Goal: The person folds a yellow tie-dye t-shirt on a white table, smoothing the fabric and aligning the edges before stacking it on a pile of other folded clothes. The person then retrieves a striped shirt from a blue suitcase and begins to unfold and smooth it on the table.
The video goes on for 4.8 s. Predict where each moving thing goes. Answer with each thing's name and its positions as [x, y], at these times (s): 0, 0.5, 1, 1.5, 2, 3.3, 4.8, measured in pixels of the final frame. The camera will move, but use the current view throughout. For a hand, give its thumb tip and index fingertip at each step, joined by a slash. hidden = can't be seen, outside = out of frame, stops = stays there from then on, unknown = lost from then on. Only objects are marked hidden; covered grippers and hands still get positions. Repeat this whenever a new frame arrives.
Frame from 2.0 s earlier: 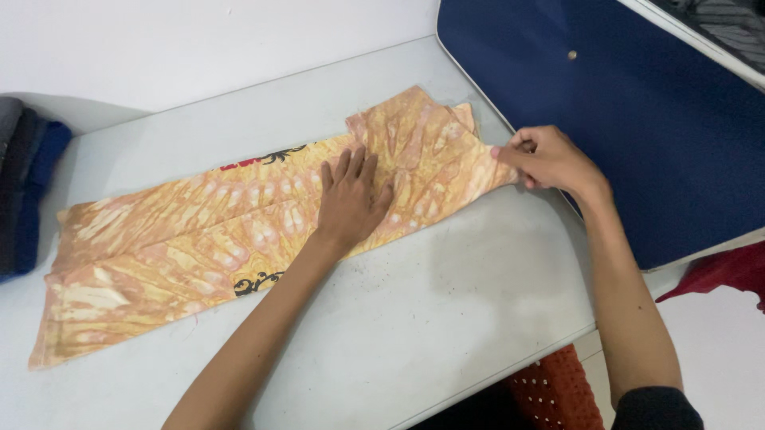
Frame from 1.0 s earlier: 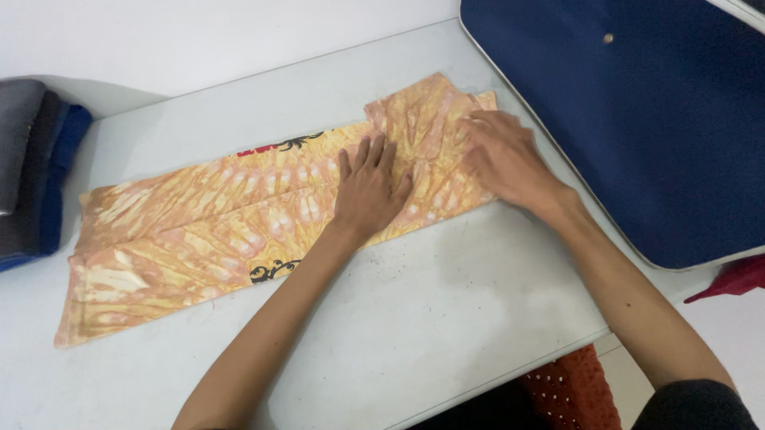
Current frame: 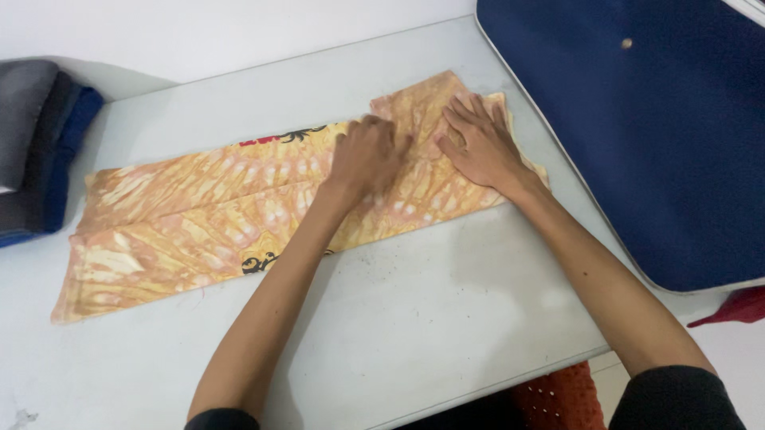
left hand: [405, 139]/[389, 134] [386, 110]/[367, 104] [386, 108]/[370, 92] [392, 88]/[373, 85] [396, 146]/[402, 130] [421, 183]/[406, 171] [418, 213]/[421, 156]
right hand: [440, 141]/[448, 108] [440, 141]/[448, 109] [438, 145]/[446, 111] [441, 142]/[447, 110] [461, 131]/[462, 86] [503, 165]/[521, 169] [523, 182]/[497, 135]

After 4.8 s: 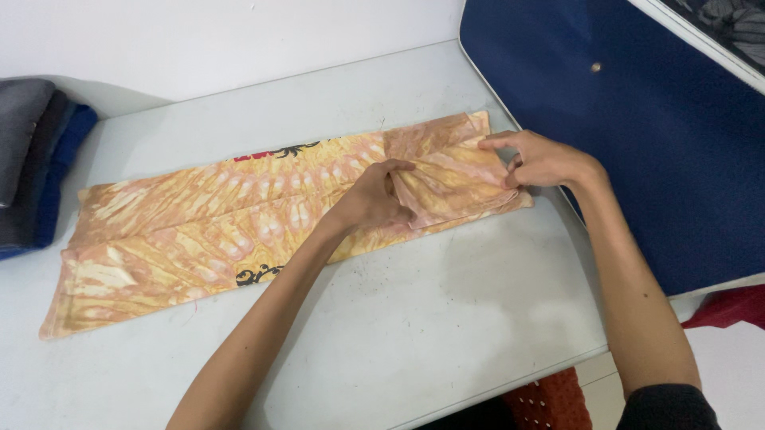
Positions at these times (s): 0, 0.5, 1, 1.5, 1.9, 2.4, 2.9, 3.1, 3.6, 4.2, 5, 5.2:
left hand: [410, 221]/[410, 167] [415, 211]/[413, 173] [415, 229]/[416, 176] [413, 225]/[416, 176] [414, 232]/[414, 176] [401, 167]/[394, 149] [423, 198]/[401, 154] [423, 200]/[400, 155] [423, 201]/[400, 154] [423, 201]/[399, 154] [267, 212]/[247, 177] [158, 220]/[131, 189]
right hand: [509, 189]/[483, 145] [511, 188]/[486, 149] [510, 196]/[479, 151] [515, 193]/[480, 154] [517, 192]/[480, 154] [490, 142]/[487, 127] [425, 185]/[421, 155] [447, 165]/[458, 131] [432, 170]/[437, 134] [423, 173]/[426, 139] [438, 172]/[446, 132] [441, 174]/[450, 134]

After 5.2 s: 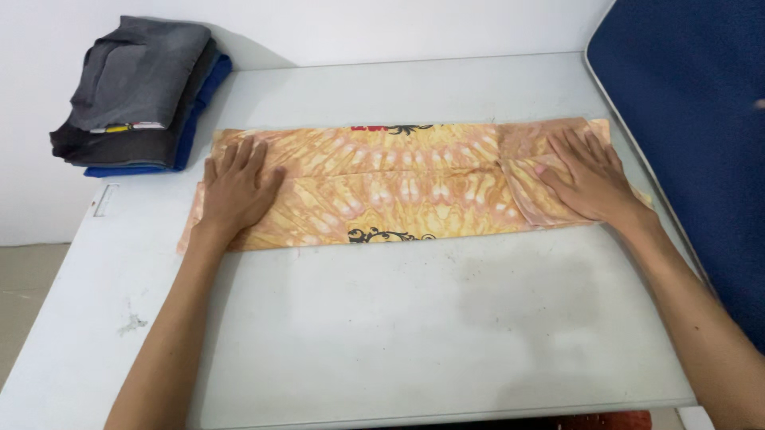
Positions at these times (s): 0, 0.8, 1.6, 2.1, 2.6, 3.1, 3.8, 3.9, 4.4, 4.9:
yellow tie-dye t-shirt: [403, 183] [413, 184] [428, 192] [428, 193] [422, 196] [424, 197] [426, 197] [427, 196] [423, 194] [416, 196]
left hand: [283, 172]/[263, 142] [265, 175]/[238, 150] [241, 201]/[220, 210] [238, 198]/[217, 204] [224, 195]/[209, 218] [231, 188]/[231, 182] [239, 205]/[246, 173] [236, 203]/[240, 175] [238, 209]/[239, 173] [214, 197]/[222, 170]
right hand: [542, 173]/[555, 137] [526, 161]/[533, 133] [546, 162]/[547, 142] [451, 187]/[454, 164] [298, 220]/[293, 193] [301, 223]/[293, 193] [305, 223]/[298, 191] [313, 211]/[310, 184] [378, 192]/[377, 157] [369, 193]/[369, 157]

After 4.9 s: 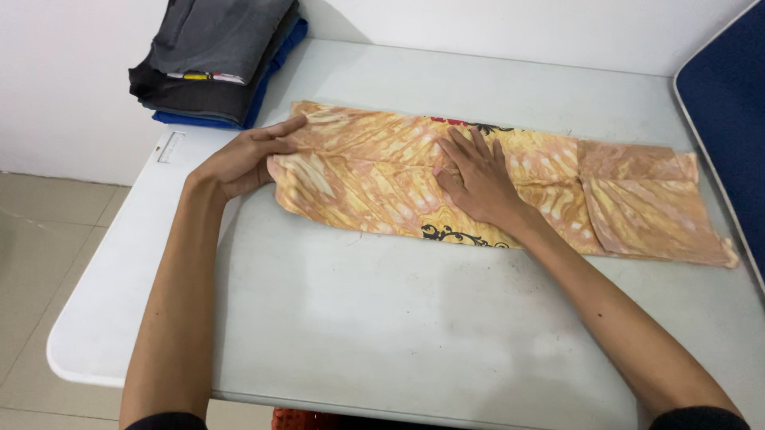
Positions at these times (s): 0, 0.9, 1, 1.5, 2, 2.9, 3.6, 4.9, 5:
yellow tie-dye t-shirt: [485, 186] [521, 190] [525, 191] [517, 180] [548, 192] [560, 187] [553, 189] [560, 189] [559, 186]
left hand: [293, 143]/[301, 119] [427, 118]/[431, 78] [452, 111]/[453, 70] [425, 53]/[444, 11] [543, 118]/[557, 69] [531, 134]/[536, 120] [477, 136]/[469, 110] [510, 158]/[488, 116] [500, 154]/[475, 109]
right hand: [437, 174]/[442, 138] [616, 177]/[617, 155] [616, 186]/[622, 160] [597, 182]/[606, 159] [659, 167]/[643, 156] [653, 179]/[658, 150] [649, 190]/[650, 157] [536, 160]/[540, 132] [538, 165]/[544, 134]

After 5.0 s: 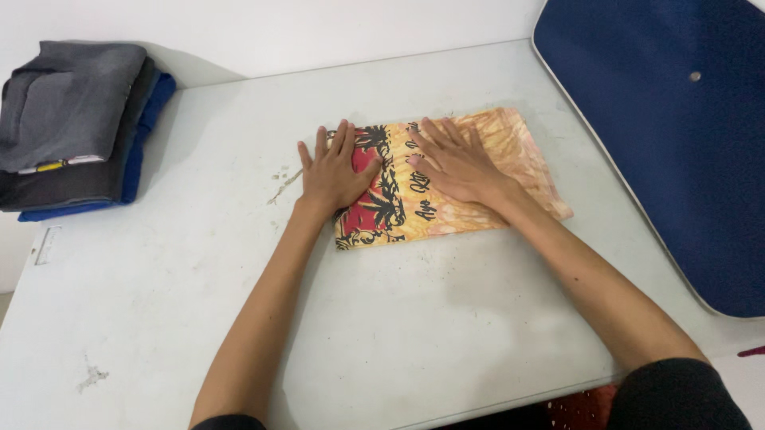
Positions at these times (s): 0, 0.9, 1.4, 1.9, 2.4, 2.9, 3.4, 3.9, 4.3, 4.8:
yellow tie-dye t-shirt: [445, 178] [443, 181] [445, 183] [417, 147] [417, 149] [418, 151] [419, 155] [418, 164] [420, 159] [416, 145]
left hand: [380, 164]/[347, 126] [386, 163]/[365, 131] [406, 172]/[385, 144] [387, 152]/[368, 126] [360, 164]/[325, 129] [397, 165]/[386, 130] [355, 153]/[333, 122] [395, 147]/[369, 122] [430, 185]/[404, 140] [393, 137]/[371, 106]
right hand: [415, 166]/[416, 133] [436, 151]/[440, 125] [456, 170]/[460, 141] [410, 147]/[410, 118] [478, 151]/[492, 113] [423, 146]/[425, 119] [451, 153]/[469, 120] [426, 149]/[424, 123] [430, 142]/[435, 111] [468, 133]/[490, 104]

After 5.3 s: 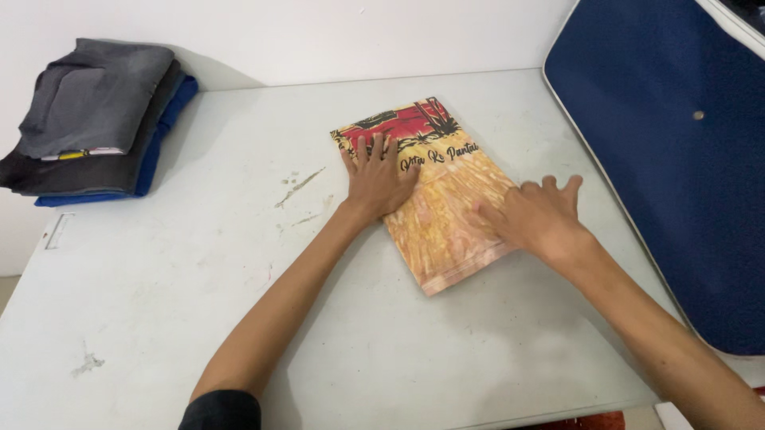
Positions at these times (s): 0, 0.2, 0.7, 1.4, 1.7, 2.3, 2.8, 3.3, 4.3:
yellow tie-dye t-shirt: [433, 191] [433, 188] [431, 203] [433, 197] [428, 194] [430, 192] [428, 174] stops
left hand: [411, 168]/[387, 137] [416, 165]/[394, 128] [407, 162]/[397, 137] [394, 130]/[385, 108] [374, 115]/[370, 97] [425, 165]/[408, 132] [409, 152]/[393, 126] [376, 192]/[357, 164] [384, 196]/[373, 202]
right hand: [481, 213]/[517, 204] [455, 179]/[456, 142] [469, 189]/[488, 160] [476, 127]/[476, 120] [480, 120]/[473, 106] [451, 164]/[453, 135] [453, 147]/[452, 122] [460, 185]/[463, 156] [480, 196]/[495, 186]

